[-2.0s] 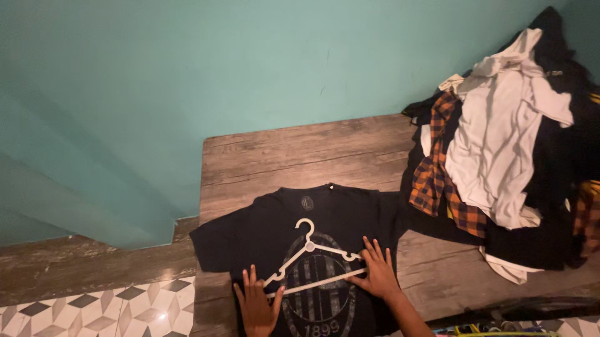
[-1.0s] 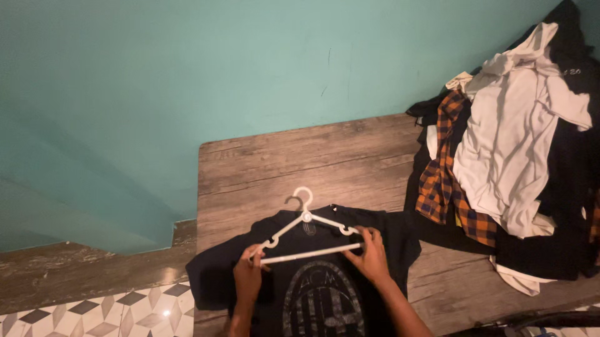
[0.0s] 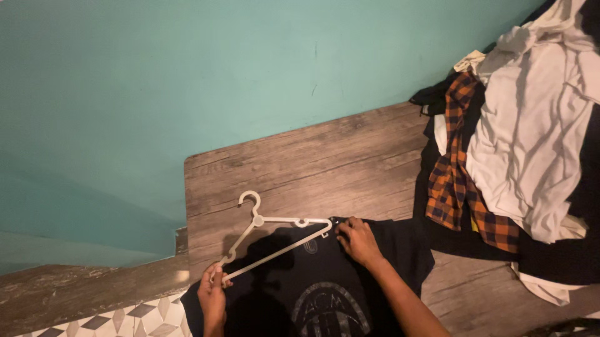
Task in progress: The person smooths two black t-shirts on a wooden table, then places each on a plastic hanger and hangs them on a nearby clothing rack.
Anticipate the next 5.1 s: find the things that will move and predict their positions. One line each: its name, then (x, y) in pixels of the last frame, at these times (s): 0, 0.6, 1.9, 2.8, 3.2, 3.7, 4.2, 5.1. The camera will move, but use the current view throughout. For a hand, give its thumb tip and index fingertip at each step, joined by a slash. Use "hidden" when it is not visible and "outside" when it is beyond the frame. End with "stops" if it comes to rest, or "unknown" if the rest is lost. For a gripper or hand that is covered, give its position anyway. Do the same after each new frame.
white plastic hanger: (265, 233) (271, 233) (336, 230) (334, 227) (335, 227) (323, 233) (299, 223) (301, 222)
left hand: (218, 268)/(221, 264) (221, 265)/(222, 260) (289, 243)/(291, 240) (280, 244)/(277, 244) (271, 243)/(269, 243) (274, 233)/(271, 236) (274, 235)/(270, 236) (266, 231)/(267, 227)
right hand: (339, 238)/(338, 230) (343, 238)/(339, 226) (344, 235)/(341, 223) (329, 218)/(331, 215) (332, 220)/(333, 216) (316, 228)/(317, 221) (287, 219)/(289, 211) (293, 220)/(295, 213)

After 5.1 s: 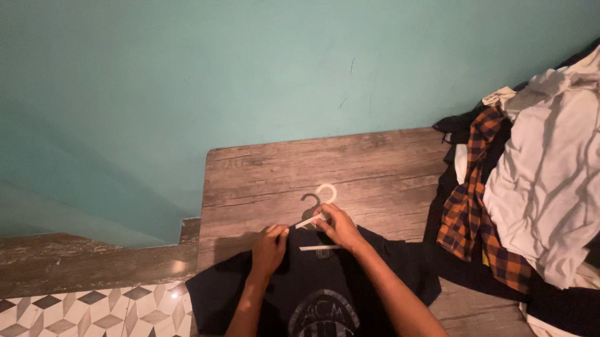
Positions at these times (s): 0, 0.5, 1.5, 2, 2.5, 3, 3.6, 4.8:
white plastic hanger: (321, 226) (315, 235) (296, 263) (275, 320) outside outside outside outside
black t-shirt with crest print: (319, 288) (319, 296) outside outside outside outside outside outside
left hand: (287, 229)/(287, 226) (283, 235)/(282, 233) (253, 265)/(255, 259) (225, 318)/(231, 303) outside outside outside outside
right hand: (314, 222)/(316, 216) (332, 223)/(333, 214) (376, 269)/(375, 267) (367, 335)/(372, 329) outside outside outside unknown

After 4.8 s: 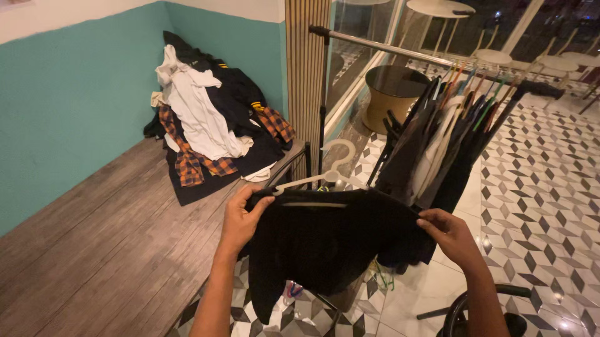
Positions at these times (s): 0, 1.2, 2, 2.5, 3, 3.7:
white plastic hanger: (329, 186) (344, 191) (368, 176) (389, 179) (416, 172) (446, 154)
black t-shirt with crest print: (323, 243) (334, 250) (344, 220) (358, 219) (390, 215) (421, 196)
left hand: (271, 198)/(267, 197) (289, 205)/(284, 200) (297, 164)/(299, 161) (325, 148)/(327, 147) (348, 154)/(347, 150) (333, 145)/(333, 135)
right hand: (421, 224)/(420, 218) (384, 204)/(390, 193) (406, 217)/(401, 203) (428, 225)/(432, 216) (465, 219)/(460, 213) (501, 208)/(502, 199)

